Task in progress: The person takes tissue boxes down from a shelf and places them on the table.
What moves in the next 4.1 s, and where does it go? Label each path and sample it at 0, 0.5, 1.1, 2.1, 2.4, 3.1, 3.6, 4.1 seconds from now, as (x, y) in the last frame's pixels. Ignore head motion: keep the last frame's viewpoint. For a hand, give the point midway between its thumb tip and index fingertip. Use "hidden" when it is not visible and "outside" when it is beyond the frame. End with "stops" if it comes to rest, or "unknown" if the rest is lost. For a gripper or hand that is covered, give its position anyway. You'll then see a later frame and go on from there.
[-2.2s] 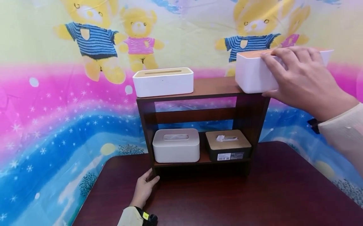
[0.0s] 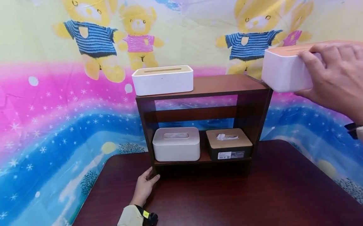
white tissue box with orange wooden lid: (318, 66) (318, 67) (320, 71) (317, 83) (319, 87) (318, 96) (315, 101) (315, 107)
right hand: (306, 73) (306, 73) (310, 79) (306, 91) (308, 96) (304, 102) (306, 108) (306, 115)

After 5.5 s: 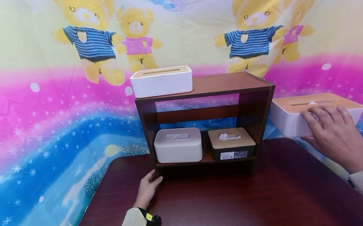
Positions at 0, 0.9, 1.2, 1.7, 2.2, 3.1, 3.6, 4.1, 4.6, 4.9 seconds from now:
white tissue box with orange wooden lid: (316, 115) (314, 122) (312, 124) (309, 128) (307, 132) (305, 137) (302, 141) (298, 145) (296, 147) (294, 149)
right hand: (308, 125) (307, 132) (307, 134) (303, 137) (303, 141) (301, 146) (299, 149) (294, 153) (292, 156) (291, 158)

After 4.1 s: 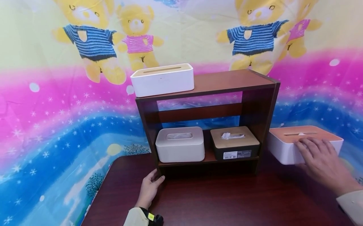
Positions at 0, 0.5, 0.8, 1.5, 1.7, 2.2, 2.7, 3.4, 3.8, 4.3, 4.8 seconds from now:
white tissue box with orange wooden lid: (304, 144) (301, 147) (300, 149) (298, 152) (298, 153) (298, 156) (297, 158) (296, 160) stops
right hand: (300, 153) (298, 156) (297, 158) (295, 161) (295, 162) (295, 165) (294, 166) (294, 168) (293, 169) stops

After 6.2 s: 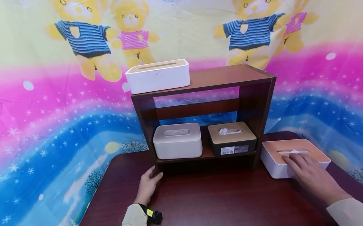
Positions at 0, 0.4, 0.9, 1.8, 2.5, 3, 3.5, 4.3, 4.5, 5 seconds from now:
white tissue box with orange wooden lid: (294, 158) (294, 158) (292, 157) (291, 159) (287, 159) stops
right hand: (290, 168) (291, 168) (290, 168) (290, 170) (291, 154) (282, 141) (262, 120) (235, 105) (228, 101) (212, 98)

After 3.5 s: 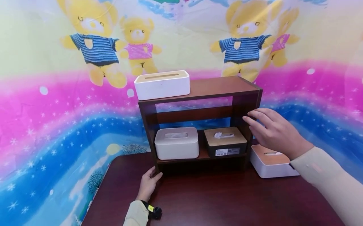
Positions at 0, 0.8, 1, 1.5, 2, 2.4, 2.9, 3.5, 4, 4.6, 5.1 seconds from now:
right hand: (250, 124) (229, 111) (223, 107) (209, 104) (200, 101) (191, 97) (181, 95) (175, 96) (169, 101) (169, 97) (161, 95)

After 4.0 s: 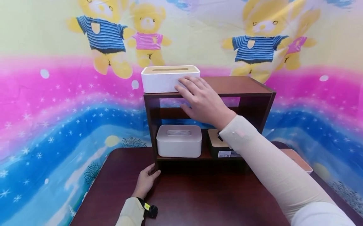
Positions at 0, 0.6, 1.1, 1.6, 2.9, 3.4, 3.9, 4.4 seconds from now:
white tissue box with pale yellow wooden lid: (171, 79) (171, 79) (171, 79) (171, 79) (176, 81) stops
right hand: (179, 97) (179, 93) (171, 90) (171, 90) (170, 86) (164, 86) (168, 83) (169, 84)

